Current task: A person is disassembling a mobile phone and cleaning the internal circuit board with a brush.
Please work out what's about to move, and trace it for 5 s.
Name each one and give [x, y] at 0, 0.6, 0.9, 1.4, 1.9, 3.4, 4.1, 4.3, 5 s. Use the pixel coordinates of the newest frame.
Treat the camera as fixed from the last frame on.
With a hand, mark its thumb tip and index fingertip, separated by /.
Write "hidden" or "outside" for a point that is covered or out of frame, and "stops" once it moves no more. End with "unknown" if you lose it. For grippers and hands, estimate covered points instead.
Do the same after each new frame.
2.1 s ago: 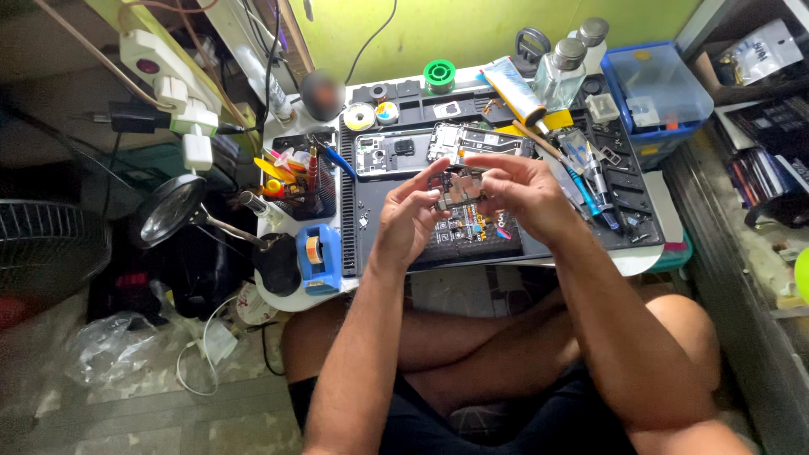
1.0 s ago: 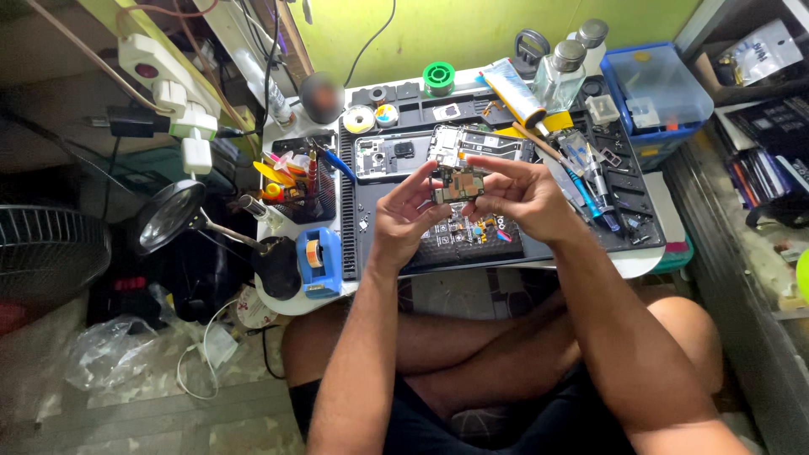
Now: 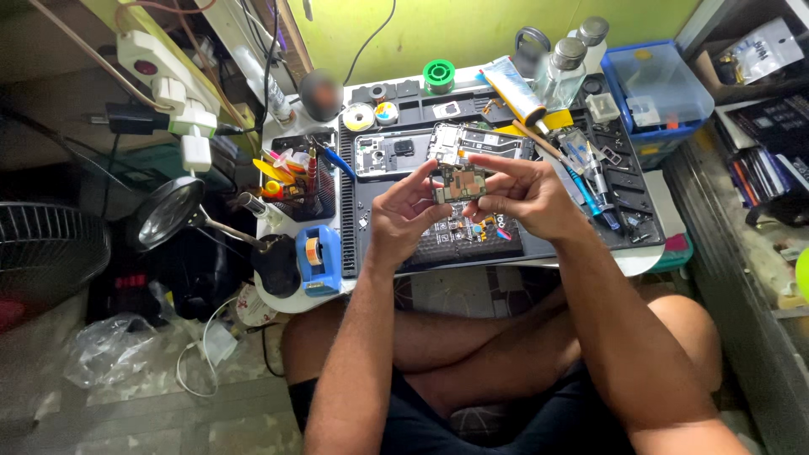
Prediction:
phone circuit board: [461, 185] [460, 185] [460, 186] [461, 185] [469, 186] [479, 190] [488, 200] [491, 202] [496, 208]
left hand: [453, 214]/[431, 163] [452, 214]/[429, 161] [449, 212]/[429, 161] [451, 213]/[428, 158] [457, 218]/[433, 159] [465, 226]/[437, 158] [470, 239]/[440, 163] [475, 242]/[444, 164] [478, 249]/[446, 169]
right hand: [480, 207]/[470, 159] [481, 208]/[471, 161] [480, 209]/[469, 161] [482, 208]/[471, 158] [491, 210]/[481, 154] [506, 220]/[501, 152] [515, 235]/[510, 160] [520, 238]/[516, 163] [528, 247]/[523, 167]

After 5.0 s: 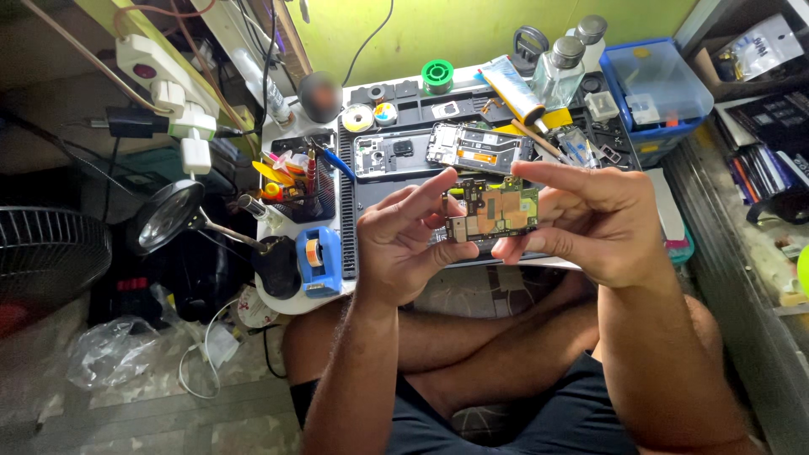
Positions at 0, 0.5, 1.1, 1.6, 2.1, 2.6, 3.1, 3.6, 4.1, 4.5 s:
phone circuit board: [493, 210] [493, 213] [502, 225] [505, 230] [508, 231] [509, 229] [508, 228] [488, 202] [466, 184] [466, 183]
left hand: [475, 251]/[443, 172] [476, 256]/[443, 175] [480, 274]/[453, 189] [483, 282]/[455, 196] [488, 283]/[459, 196] [497, 276]/[465, 194] [495, 275]/[463, 194] [478, 246]/[451, 172] [454, 216]/[430, 156] [455, 214]/[430, 155]
right hand: [525, 248]/[519, 169] [524, 252]/[521, 173] [536, 259]/[530, 176] [539, 267]/[536, 181] [541, 267]/[538, 181] [542, 268]/[541, 178] [542, 268]/[540, 179] [517, 234]/[512, 161] [488, 211]/[483, 154] [488, 208]/[482, 151]

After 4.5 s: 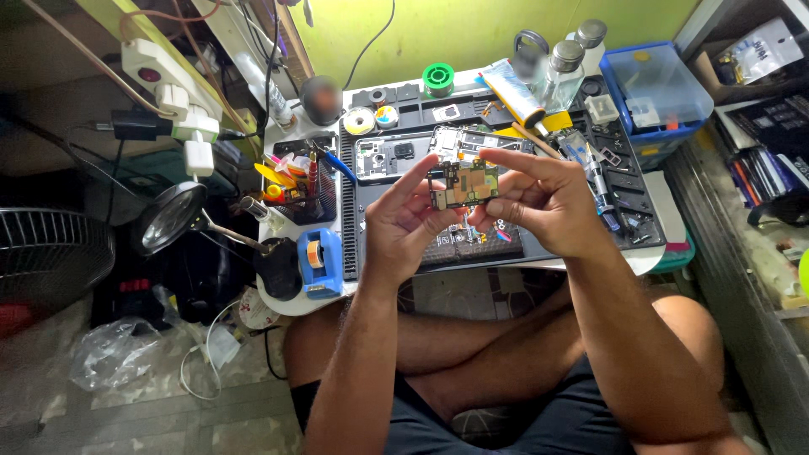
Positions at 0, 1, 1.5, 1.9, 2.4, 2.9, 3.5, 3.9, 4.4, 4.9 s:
phone circuit board: [466, 185] [452, 177] [453, 176] [448, 173] [441, 174] [434, 178] [425, 170] [431, 179] stops
black phone battery with colorful print: [464, 235] [464, 235] [464, 235] [464, 235] [464, 235] [464, 235] [464, 235] [462, 208] [454, 211] [454, 211]
left hand: [456, 215]/[432, 156] [447, 199]/[426, 154] [449, 196]/[428, 153] [432, 184]/[425, 152] [429, 175]/[427, 150] [417, 175]/[420, 155] [402, 169]/[411, 144] [400, 175]/[420, 148] [393, 170]/[419, 141] [400, 174]/[419, 147]
right hand: [488, 209]/[483, 153] [470, 194]/[467, 154] [471, 194]/[467, 154] [461, 188]/[455, 150] [454, 189]/[442, 151] [479, 192]/[467, 183] [487, 258]/[472, 180] [482, 239]/[475, 168] [475, 225]/[472, 187] [472, 189]/[472, 169]

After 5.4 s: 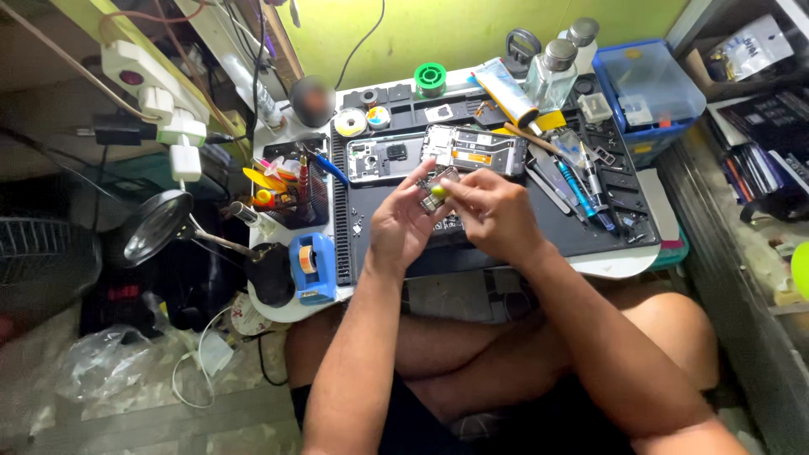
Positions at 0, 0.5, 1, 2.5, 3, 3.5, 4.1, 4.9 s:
phone circuit board: [436, 195] [440, 195] [427, 181] [447, 193] [454, 204] [452, 206] stops
yellow-green cleaning brush: [447, 193] [459, 187] [509, 177] [489, 175] [495, 188] [493, 184] [485, 180] [476, 199]
left hand: [413, 190]/[429, 160] [418, 202]/[437, 159] [399, 175]/[418, 148] [408, 177]/[446, 152] [417, 190]/[467, 186] [419, 196]/[465, 191] [413, 191]/[464, 192] [417, 195]/[461, 199]
right hand: [450, 202]/[441, 182] [461, 190]/[453, 174] [506, 202]/[489, 162] [460, 219]/[467, 153] [458, 227]/[460, 179] [474, 200]/[471, 191] [479, 177]/[482, 168] [465, 196]/[462, 196]

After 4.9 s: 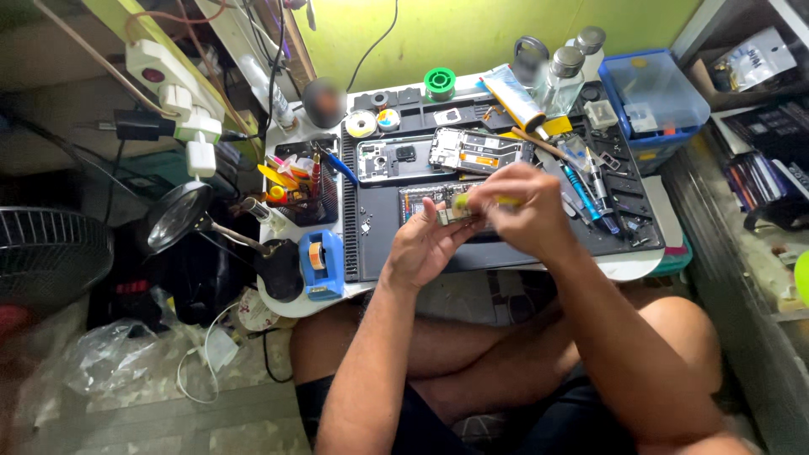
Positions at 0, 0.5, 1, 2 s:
phone circuit board: [456, 209] [459, 207] [474, 201] [453, 200]
yellow-green cleaning brush: [485, 200] [518, 186] [518, 203] [491, 178]
left hand: [427, 196]/[470, 200] [429, 198]/[471, 195] [455, 214]/[455, 184] [433, 210]/[443, 170]
right hand: [473, 197]/[471, 197] [476, 227]/[482, 171] [469, 226]/[470, 178] [484, 187]/[485, 159]

